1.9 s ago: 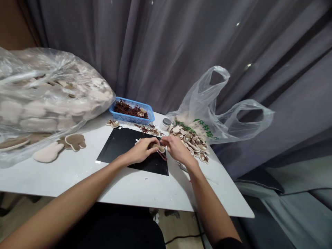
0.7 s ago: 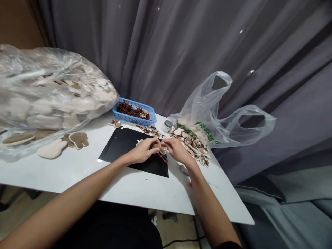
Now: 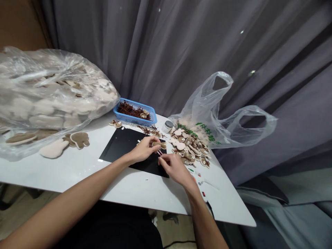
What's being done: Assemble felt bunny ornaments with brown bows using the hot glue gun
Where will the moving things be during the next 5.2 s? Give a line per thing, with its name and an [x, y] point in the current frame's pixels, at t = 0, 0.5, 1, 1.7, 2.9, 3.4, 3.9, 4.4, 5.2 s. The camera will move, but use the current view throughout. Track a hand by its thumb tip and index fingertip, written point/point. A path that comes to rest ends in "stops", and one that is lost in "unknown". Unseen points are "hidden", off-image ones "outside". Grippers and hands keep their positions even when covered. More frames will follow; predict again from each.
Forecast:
pink thread snips: [160, 154] [162, 156] [163, 157] [163, 157] hidden [162, 148] [163, 140] [161, 145] [162, 148]
left hand: [164, 147]/[160, 146] [164, 147]/[160, 147] [164, 149]/[162, 148] [163, 150]/[158, 140] [165, 145]/[163, 147] [162, 141]/[157, 140] [163, 140]/[156, 137] [163, 140]/[155, 137] [165, 143]/[156, 140]
right hand: [159, 157]/[160, 165] [164, 150]/[158, 150] [164, 149]/[161, 151] [160, 145]/[165, 140] [161, 142]/[162, 144] [159, 151]/[158, 149] [156, 140]/[156, 139] [156, 140]/[152, 145] [159, 141]/[162, 148]

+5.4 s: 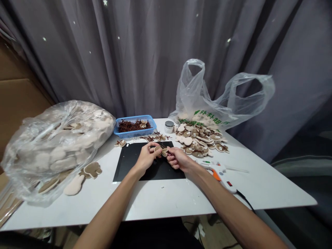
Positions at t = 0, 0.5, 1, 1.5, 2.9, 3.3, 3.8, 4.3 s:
tan felt bunny cutout: [164, 152] [164, 152] [163, 152] [159, 151] [145, 184] [149, 184] [150, 187] [149, 188]
pink thread snips: [169, 153] [168, 153] [168, 152] hidden [172, 160] stops
left hand: [166, 149]/[159, 148] [166, 149]/[159, 148] [165, 149]/[159, 148] [165, 151]/[159, 148] [149, 180]/[146, 179] [151, 182]/[147, 179] [152, 185]/[149, 181] [152, 185]/[148, 182]
right hand: [164, 146]/[168, 153] [164, 148]/[168, 154] [161, 149]/[162, 156] [167, 151]/[167, 155] [152, 183]/[150, 189] [156, 181]/[154, 178] [151, 189]/[152, 184] [153, 191]/[150, 185]

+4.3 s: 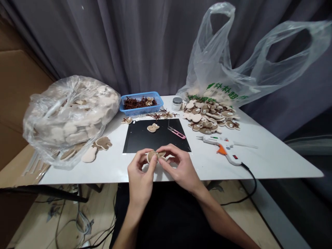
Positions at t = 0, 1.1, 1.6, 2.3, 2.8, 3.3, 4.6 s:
tan felt bunny cutout: [155, 156] [159, 167] [161, 167] [161, 171] [160, 169] [162, 168] [167, 165]
left hand: [157, 154]/[153, 152] [159, 156]/[157, 157] [163, 162]/[164, 158] [166, 167]/[163, 165] [165, 165]/[159, 166] [162, 163]/[157, 165] [166, 165]/[161, 168]
right hand: [158, 158]/[155, 154] [159, 174]/[159, 165] [163, 175]/[162, 168] [169, 177]/[163, 173] [172, 173]/[161, 175] [165, 170]/[163, 162] [167, 169]/[164, 158]

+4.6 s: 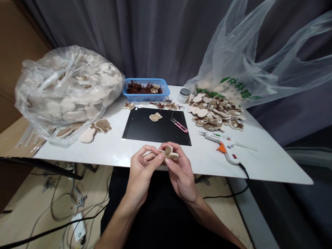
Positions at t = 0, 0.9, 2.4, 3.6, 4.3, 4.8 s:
tan felt bunny cutout: [168, 154] [168, 155] [164, 157] [162, 156] [160, 154] [161, 157]
left hand: [167, 153]/[160, 156] [169, 154]/[161, 157] [171, 158]/[161, 154] [162, 152]/[161, 151] [159, 152]/[158, 152] [160, 151]/[160, 154]
right hand: [166, 157]/[165, 146] [168, 158]/[164, 148] [175, 159]/[167, 146] [163, 156]/[164, 150] [160, 153]/[161, 148] [160, 153]/[161, 146]

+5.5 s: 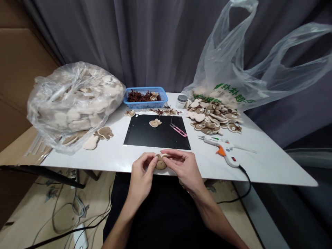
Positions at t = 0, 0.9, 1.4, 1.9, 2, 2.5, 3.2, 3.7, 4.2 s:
tan felt bunny cutout: [161, 163] [161, 158] [160, 160] [160, 161] [159, 161] [157, 154] stops
left hand: [160, 155]/[161, 158] [162, 158]/[160, 155] [159, 157]/[160, 155] [157, 158]/[158, 155] [156, 159]/[157, 154] [157, 156]/[152, 153] stops
right hand: [160, 158]/[160, 153] [161, 155]/[164, 154] [158, 158]/[161, 152] [157, 158]/[159, 155] [157, 158]/[159, 155] [158, 157]/[161, 147] [158, 159]/[163, 148] [162, 155]/[162, 146] [161, 157]/[164, 147]

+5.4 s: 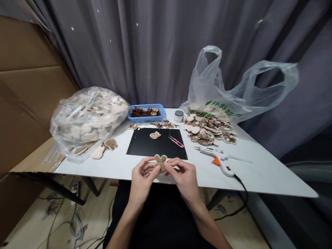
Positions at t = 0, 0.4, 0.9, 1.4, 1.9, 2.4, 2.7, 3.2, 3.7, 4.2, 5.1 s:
tan felt bunny cutout: [161, 163] [158, 165] [157, 165] [160, 166] [155, 172] [155, 171] [152, 172] [151, 169] [157, 168] stops
white and orange hot glue gun: [218, 158] [218, 158] [218, 158] [218, 158] [218, 158] [218, 158] [218, 158] [213, 159] [199, 160] [186, 162] [184, 163]
left hand: [163, 166]/[157, 161] [163, 168]/[155, 157] [160, 168]/[155, 160] [158, 164]/[153, 160] [151, 166]/[153, 167] [151, 177]/[156, 173] [150, 177]/[153, 174] [154, 173]/[152, 172] [159, 173]/[154, 171] [162, 172]/[155, 170] [161, 171]/[154, 169]
right hand: [163, 163]/[165, 171] [160, 164]/[163, 165] [158, 166]/[162, 169] [162, 163]/[165, 157] [165, 166]/[162, 166] [161, 169]/[153, 168] [170, 160]/[166, 159] [207, 157]/[225, 156] unknown

